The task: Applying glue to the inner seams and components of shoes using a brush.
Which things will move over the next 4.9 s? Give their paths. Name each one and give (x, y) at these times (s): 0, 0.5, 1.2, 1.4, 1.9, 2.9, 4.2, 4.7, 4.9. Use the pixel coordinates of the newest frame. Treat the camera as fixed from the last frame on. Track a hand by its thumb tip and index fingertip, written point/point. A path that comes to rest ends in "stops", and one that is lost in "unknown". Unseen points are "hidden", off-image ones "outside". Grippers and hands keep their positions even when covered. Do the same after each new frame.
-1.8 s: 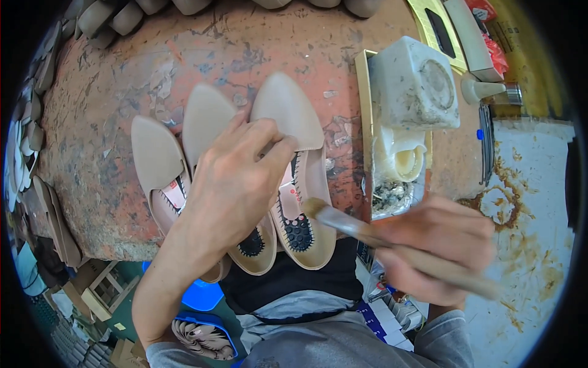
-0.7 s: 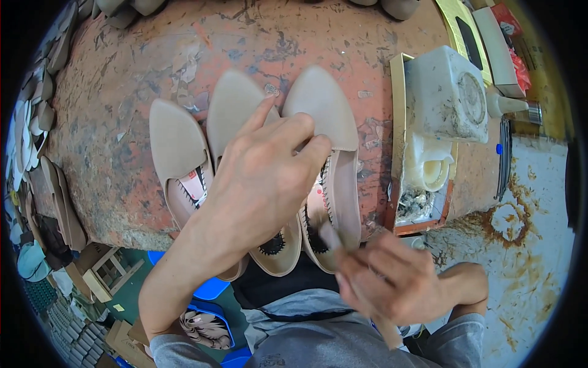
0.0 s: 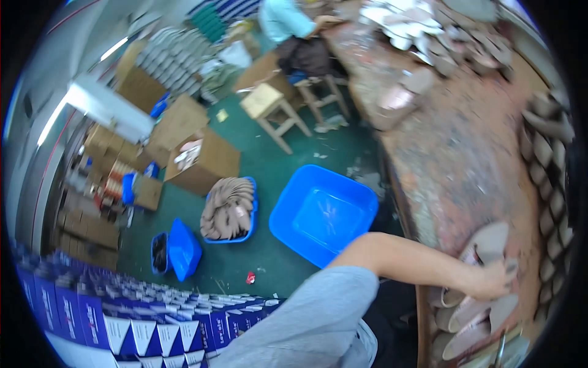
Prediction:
wooden-handled glue brush: hidden hidden hidden outside outside (448, 347) hidden outside outside
beige pointed flat shoe: (469, 305) (469, 305) (479, 286) (479, 298) (479, 297) (484, 293) (487, 300) stops
beige pointed flat shoe: (476, 258) (476, 258) (476, 258) (476, 258) (476, 258) (476, 258) (462, 253) (465, 271) (468, 286)
left hand: (494, 297)/(504, 288) (501, 287)/(511, 280) (480, 257)/(507, 260) (484, 269)/(507, 277) (483, 279)/(497, 284) (478, 285)/(488, 284) (472, 234)/(489, 238) (471, 255)/(493, 255) (471, 273)/(494, 265)

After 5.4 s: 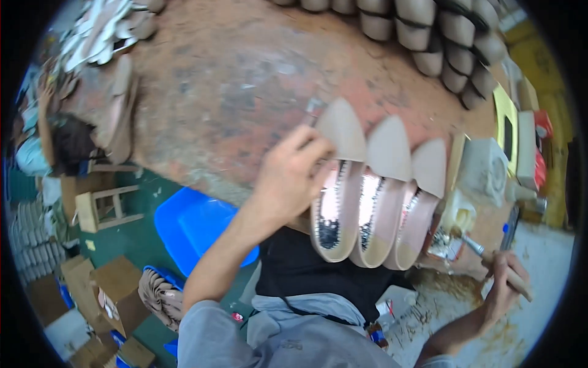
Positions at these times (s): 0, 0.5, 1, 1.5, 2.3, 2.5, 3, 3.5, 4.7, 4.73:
wooden-handled glue brush: (492, 262) (379, 232) (376, 232) (362, 228) (494, 247) (490, 245) (483, 251) (488, 266) (484, 262) (483, 264)
beige pointed flat shoe: (419, 202) (419, 202) (419, 202) (419, 202) (366, 157) outside hidden hidden hidden hidden
beige pointed flat shoe: (380, 191) (380, 191) (380, 191) (380, 191) (316, 140) outside hidden hidden hidden hidden
beige pointed flat shoe: (336, 179) (344, 178) (344, 175) (343, 177) (260, 139) (117, 19) hidden hidden hidden hidden
beige pointed flat shoe: (118, 106) (118, 106) (118, 106) (118, 106) (118, 106) (118, 106) (127, 105) (306, 139) (380, 198) (381, 198)
beige pointed flat shoe: (129, 118) (129, 118) (129, 118) (129, 118) (129, 118) (129, 118) (132, 121) (241, 99) (291, 168) (291, 168)
left hand: (333, 164)/(334, 149) (334, 167)/(338, 156) (335, 165)/(339, 154) (330, 162)/(334, 153) (338, 227)/(312, 216) (228, 26)/(183, 15) (118, 131)/(118, 127) (253, 117)/(253, 106) (384, 173)/(404, 161) (383, 174)/(405, 162)
right hand: (493, 261)/(492, 260) (360, 235)/(359, 222) (363, 217)/(361, 198) (353, 226)/(356, 206) (500, 241)/(495, 233) (499, 241)/(494, 232) (490, 245)/(485, 236) (495, 263)/(492, 254) (476, 250)/(479, 250) (478, 252)/(481, 251)

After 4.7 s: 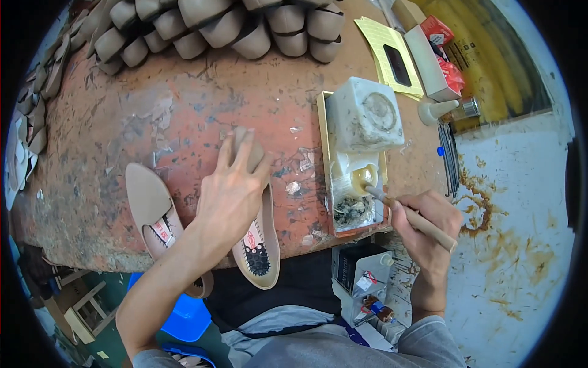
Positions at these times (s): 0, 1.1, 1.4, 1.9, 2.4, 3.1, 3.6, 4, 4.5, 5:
wooden-handled glue brush: (407, 214) (295, 243) (289, 262) (286, 264) (383, 245) (407, 222) (322, 265) (237, 279) (233, 252) (226, 267)
beige pointed flat shoe: (161, 225) (161, 225) (161, 225) (161, 225) (163, 235) (208, 219) (210, 218) (210, 218) (208, 217) (206, 215)
left hand: (241, 184)/(258, 159) (239, 201)/(238, 191) (239, 203)/(238, 192) (237, 203)/(238, 191) (155, 223)/(167, 179) (190, 199)/(206, 167) (188, 214)/(184, 201) (191, 211)/(189, 200) (191, 210)/(189, 200) (181, 211)/(181, 199)
right hand: (394, 205)/(396, 203) (278, 251)/(273, 240) (287, 270)/(273, 252) (283, 260)/(273, 244) (373, 236)/(376, 234) (400, 209)/(401, 206) (311, 273)/(318, 254) (230, 282)/(220, 272) (228, 243)/(212, 228) (228, 260)/(210, 242)

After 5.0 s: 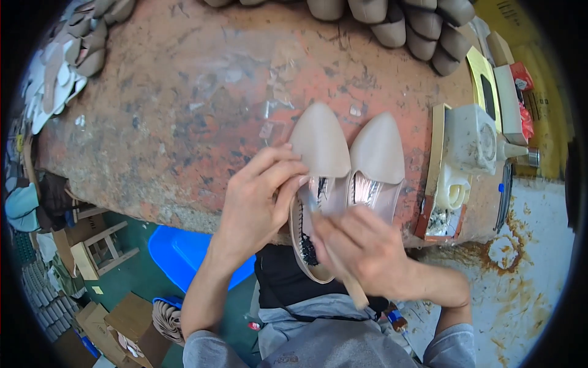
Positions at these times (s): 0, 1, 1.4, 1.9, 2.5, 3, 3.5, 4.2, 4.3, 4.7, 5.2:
wooden-handled glue brush: (333, 248) (498, 229) hidden hidden hidden hidden hidden hidden hidden hidden hidden
empty blue plastic basin: (195, 259) (195, 259) (195, 259) (195, 259) (206, 231) (183, 249) (152, 314) outside stops
left hand: (295, 177)/(300, 165) (84, 82)/(53, 57) (271, 193)/(251, 168) (194, 249)/(176, 245) (260, 253)/(272, 260) (226, 264)/(225, 263) (213, 336)/(210, 333) (240, 345)/(237, 347) (246, 332)/(242, 341) (248, 308)/(240, 321) (233, 315)/(235, 319)
right hand: (331, 241)/(326, 220) (508, 228)/(505, 228) (461, 188)/(468, 195) (303, 251)/(296, 206) (224, 170)/(205, 133) (209, 197)/(185, 158) (154, 294)/(148, 282) (187, 280)/(169, 273) (210, 256)/(186, 250) (229, 259)/(208, 254) (210, 264)/(212, 261)

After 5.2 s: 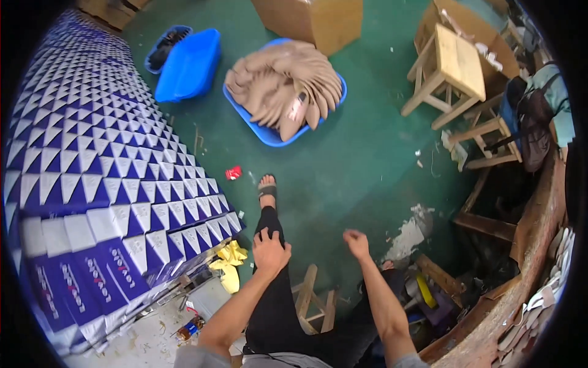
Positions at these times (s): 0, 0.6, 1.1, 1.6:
blue basin full of beige shoes: (285, 90) (273, 98) (291, 125) (333, 216)
left hand: (279, 245)/(269, 234) (249, 235)/(244, 228) (251, 247)/(246, 241) (253, 246)/(249, 237)
right hand: (338, 235)/(338, 234) (335, 123)/(315, 129) (327, 167)/(304, 172) (401, 265)/(382, 260)

